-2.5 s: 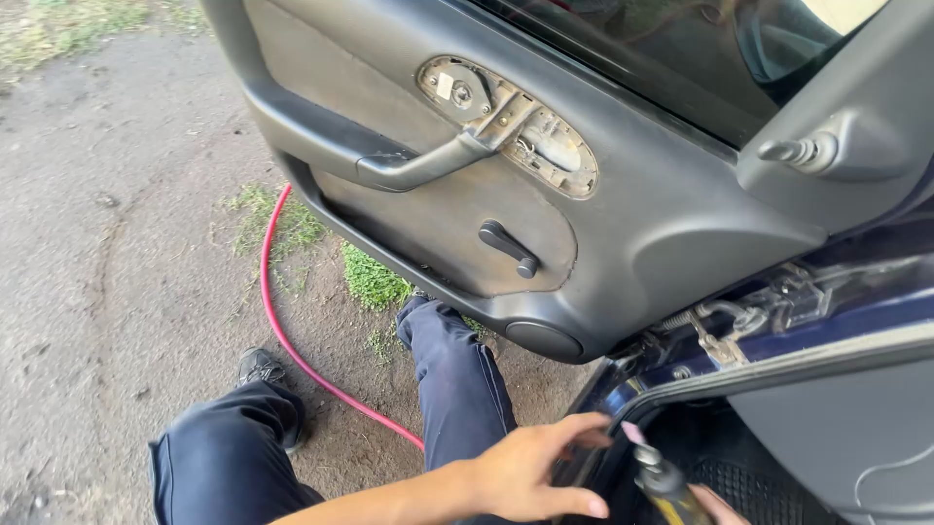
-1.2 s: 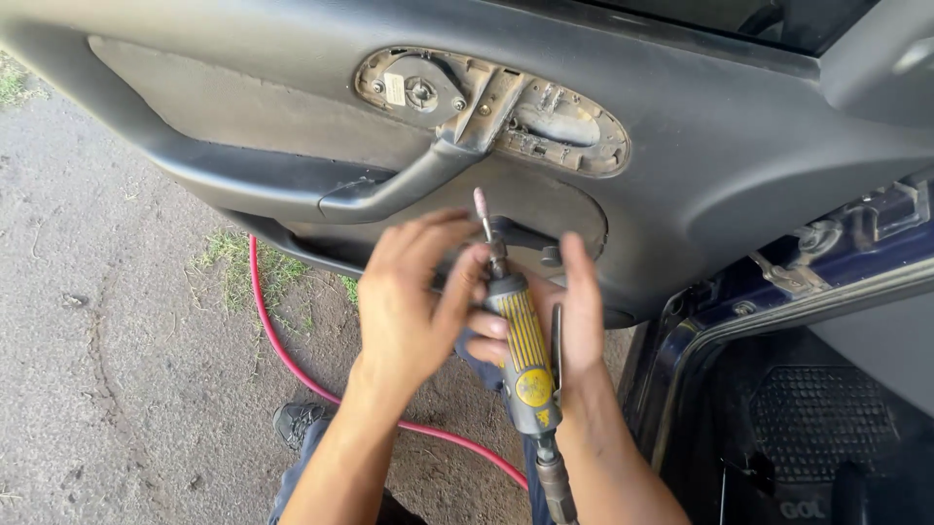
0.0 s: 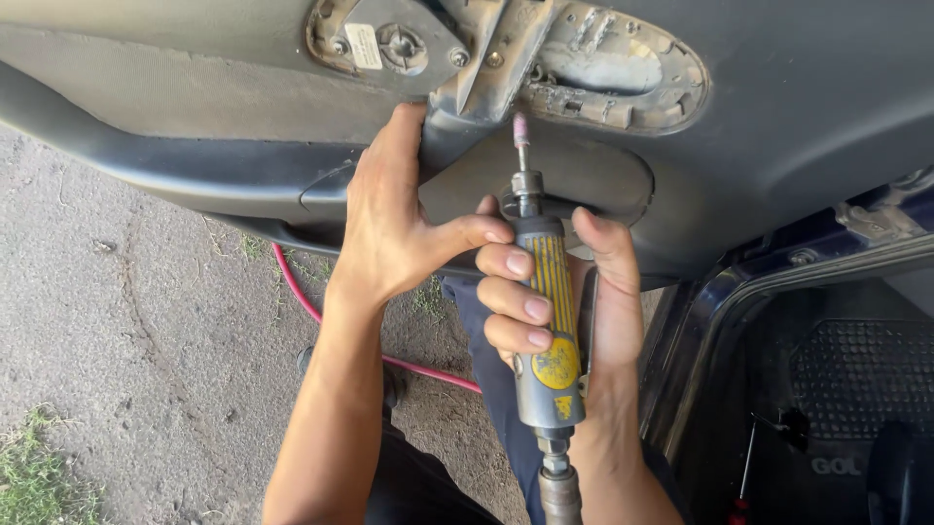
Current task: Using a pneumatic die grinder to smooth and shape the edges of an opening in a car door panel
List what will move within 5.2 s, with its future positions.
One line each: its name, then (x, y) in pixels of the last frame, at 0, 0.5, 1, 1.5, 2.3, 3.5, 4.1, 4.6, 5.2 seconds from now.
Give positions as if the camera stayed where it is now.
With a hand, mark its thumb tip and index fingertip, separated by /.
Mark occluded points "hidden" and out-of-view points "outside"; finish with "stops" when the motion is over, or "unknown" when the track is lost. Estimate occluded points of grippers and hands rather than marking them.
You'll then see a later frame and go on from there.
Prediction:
yellow and grey pneumatic die grinder with red hose: (546, 318) (556, 328) (561, 308) (570, 306) (581, 300) (734, 354) (667, 202) (643, 184) (657, 180)
left hand: (514, 227)/(448, 127) (533, 235)/(418, 170) (533, 228)/(435, 155) (536, 218)/(435, 161) (544, 211)/(427, 167) (544, 199)/(420, 171) (568, 196)/(420, 143) (563, 168)/(424, 152) (548, 150)/(425, 140)
right hand: (581, 218)/(489, 213) (597, 246)/(524, 216) (600, 247)/(542, 261) (599, 241)/(552, 251) (613, 234)/(565, 243) (673, 374)/(719, 275) (680, 211)/(681, 154) (659, 198)/(665, 146) (667, 195)/(678, 143)

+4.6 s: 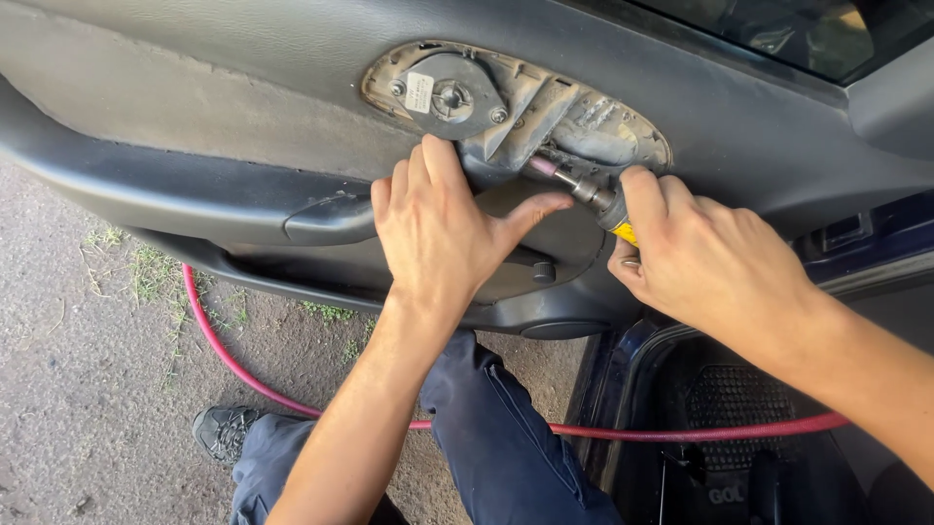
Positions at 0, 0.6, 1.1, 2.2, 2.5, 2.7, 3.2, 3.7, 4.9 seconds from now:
left hand: (573, 205)/(452, 181) (557, 190)/(447, 172) (554, 185)/(444, 153) (543, 179)/(446, 158) (541, 179)/(443, 162) (529, 190)/(444, 176) (515, 190)/(438, 192) stops

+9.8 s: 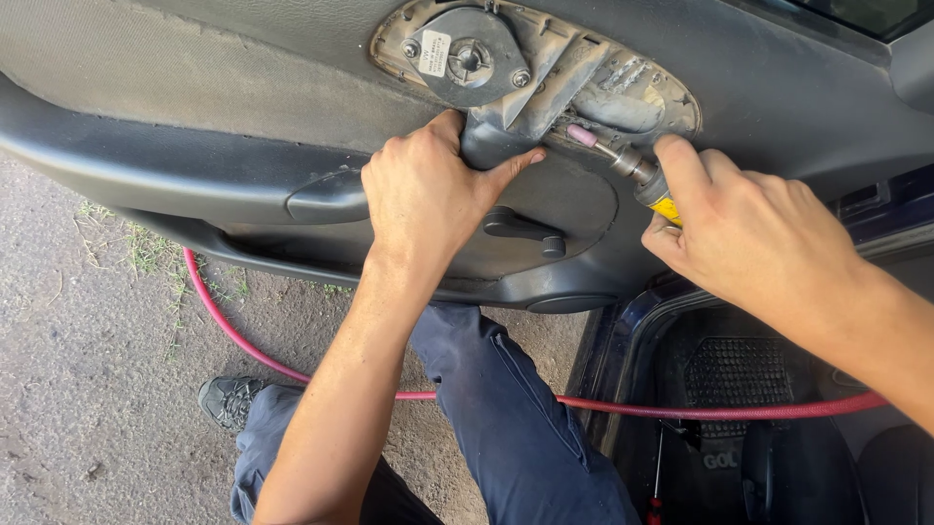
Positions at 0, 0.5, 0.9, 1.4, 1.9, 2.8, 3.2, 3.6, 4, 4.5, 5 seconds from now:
yellow and grey pneumatic die grinder with red hose: (668, 204) (668, 202) (672, 214) outside (865, 314) (545, 248) (535, 244) (539, 241) (534, 241) (532, 241) (542, 244)
left hand: (541, 156)/(454, 161) (543, 155)/(456, 160) (543, 157)/(451, 163) (542, 161)/(444, 168) (543, 165)/(447, 170) (550, 203)/(472, 152) (544, 223)/(461, 154) (553, 212)/(460, 159) stops
right hand: (684, 220)/(683, 166) (683, 220)/(684, 160) (659, 241)/(671, 156) outside (818, 335)/(830, 200) (523, 245)/(521, 217) (511, 239)/(520, 217) (516, 232)/(528, 221) (510, 234)/(521, 218) (508, 237)/(518, 217) (518, 234)/(526, 218)

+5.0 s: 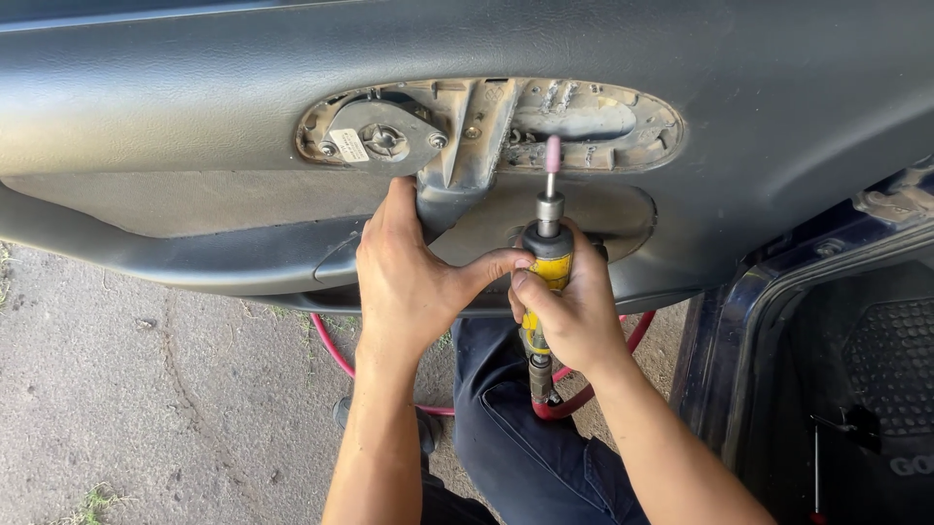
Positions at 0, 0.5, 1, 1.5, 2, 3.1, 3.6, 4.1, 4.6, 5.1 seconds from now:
left hand: (530, 255)/(426, 222) (504, 293)/(424, 231) (493, 293)/(414, 235) (523, 259)/(428, 225) (525, 257)/(430, 222) (530, 257)/(427, 219) (534, 255)/(429, 219) (531, 257)/(432, 215) (545, 254)/(427, 202) (541, 254)/(427, 201)

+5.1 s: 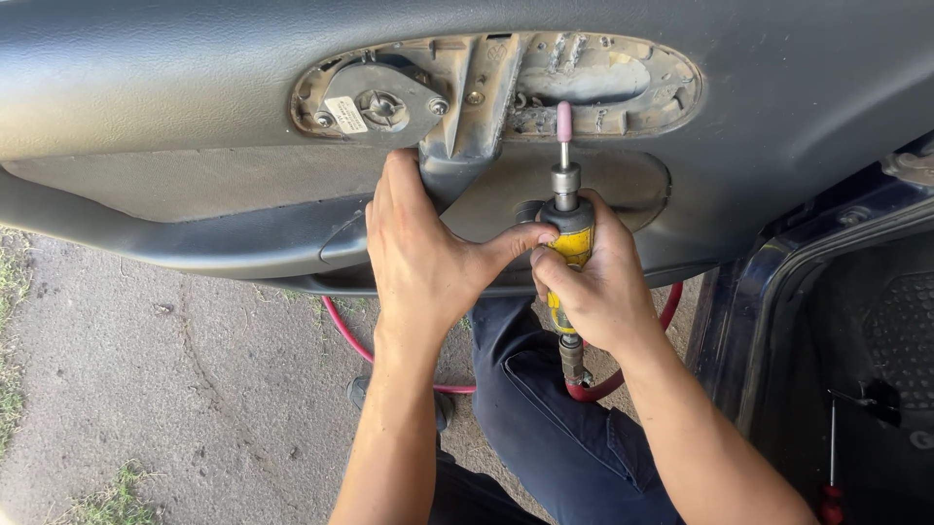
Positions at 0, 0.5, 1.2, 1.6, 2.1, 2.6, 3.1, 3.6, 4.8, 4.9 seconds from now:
yellow and grey pneumatic die grinder with red hose: (568, 255) (559, 254) (562, 254) (552, 257) (546, 255) (585, 278) (703, 296) (695, 214) (654, 183) (654, 184)
left hand: (550, 228)/(430, 175) (542, 230)/(432, 178) (544, 230)/(433, 170) (537, 236)/(433, 191) (530, 233)/(435, 184) (541, 224)/(431, 192) (540, 145)/(420, 133) (537, 140)/(430, 167) (549, 152)/(427, 157) (548, 150)/(428, 151)
right hand: (542, 256)/(547, 231) (537, 257)/(538, 228) (539, 258)/(540, 229) (529, 260)/(534, 233) (523, 257)/(527, 229) (541, 285)/(560, 236) (671, 321)/(687, 226) (697, 243)/(693, 150) (672, 208)/(660, 127) (672, 209)/(665, 134)

